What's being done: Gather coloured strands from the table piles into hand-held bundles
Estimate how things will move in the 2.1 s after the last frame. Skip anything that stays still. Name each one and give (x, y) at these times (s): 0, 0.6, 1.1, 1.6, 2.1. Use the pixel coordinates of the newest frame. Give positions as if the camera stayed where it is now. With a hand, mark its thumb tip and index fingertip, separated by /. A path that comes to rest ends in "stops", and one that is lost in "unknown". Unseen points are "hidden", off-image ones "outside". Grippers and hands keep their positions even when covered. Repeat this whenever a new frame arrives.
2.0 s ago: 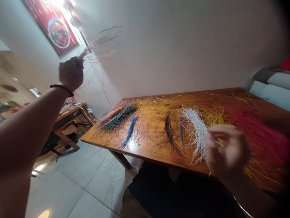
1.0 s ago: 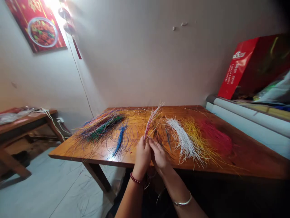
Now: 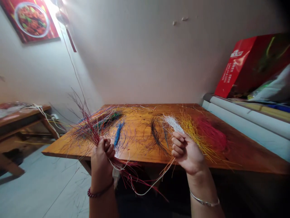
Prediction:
bundle of mixed red and pink strands: (97, 140) (101, 144) (142, 148) (154, 152) (152, 148)
single white strand: (156, 181) (178, 173) (166, 159) (193, 179) hidden
thin orange strands: (169, 165) (182, 149) (169, 140) (179, 136) (186, 120)
left hand: (107, 137)/(106, 144) (111, 140)/(108, 150) (154, 147)/(154, 149) (165, 153)/(167, 152) (161, 148)/(162, 151)
right hand: (178, 133)/(183, 142) (187, 128)/(183, 125) (174, 120)/(174, 120) (193, 114)/(196, 116) (193, 118)/(194, 118)

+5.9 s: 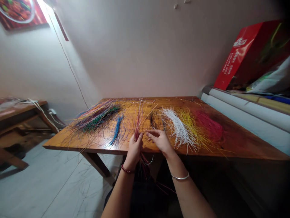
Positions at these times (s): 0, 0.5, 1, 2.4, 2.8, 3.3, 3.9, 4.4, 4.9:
bundle of mixed red and pink strands: (136, 135) (137, 135) (139, 136) (137, 133) (138, 134) (137, 132) (126, 133) (87, 144) (96, 144)
left hand: (144, 134)/(142, 138) (143, 133)/(142, 137) (145, 135)/(145, 138) (143, 134)/(141, 139) (143, 135)/(142, 137) (143, 134)/(142, 137) (133, 133)/(131, 138) (98, 142)/(98, 146) (104, 141)/(106, 146)
right hand: (146, 134)/(146, 132) (146, 133)/(146, 133) (154, 130)/(152, 130) (156, 129)/(150, 135) (146, 132)/(145, 131) (148, 131)/(146, 140) (192, 122)/(196, 137) (137, 114)/(143, 115) (136, 121)/(141, 122)

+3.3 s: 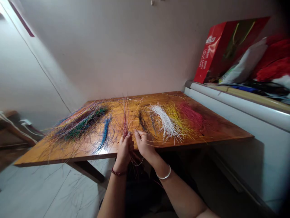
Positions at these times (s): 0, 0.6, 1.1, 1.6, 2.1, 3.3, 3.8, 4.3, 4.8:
bundle of mixed red and pink strands: (125, 133) (113, 136) (65, 156) (77, 153) (114, 137) (120, 137) (120, 134) (122, 134) (123, 135)
left hand: (131, 134)/(130, 137) (120, 134)/(119, 140) (79, 151)/(80, 156) (87, 148)/(90, 154) (120, 137)/(120, 141) (125, 135)/(126, 139) (126, 133)/(126, 136) (127, 133)/(128, 135) (130, 134)/(129, 137)
right hand: (135, 131)/(135, 140) (174, 117)/(178, 130) (123, 115)/(130, 115) (125, 121)/(130, 122) (121, 131)/(119, 130) (131, 125)/(131, 127) unknown

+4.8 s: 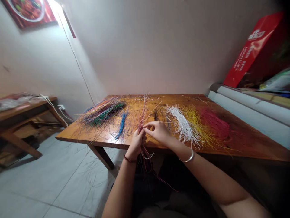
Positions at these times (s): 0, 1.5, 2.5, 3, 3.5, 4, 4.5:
right hand: (146, 128)/(145, 128) (144, 125)/(144, 125) (144, 124)/(145, 124) (146, 124)/(146, 125) stops

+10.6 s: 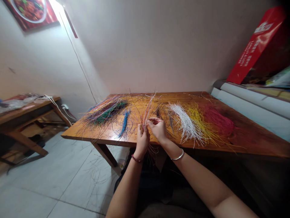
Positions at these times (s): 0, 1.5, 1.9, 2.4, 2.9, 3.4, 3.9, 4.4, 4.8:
left hand: (148, 126)/(144, 124) (147, 126)/(145, 128) (147, 126)/(145, 128) (149, 126)/(147, 128) (150, 128)/(147, 133) (147, 128)/(144, 131) (149, 128)/(146, 132) stops
right hand: (147, 121)/(148, 121) (150, 118)/(149, 119) (150, 119)/(149, 119) (149, 115)/(144, 116) (148, 116)/(147, 117) (145, 121)/(142, 121) (145, 120)/(143, 119) (144, 117)/(144, 117) (145, 117)/(145, 117)

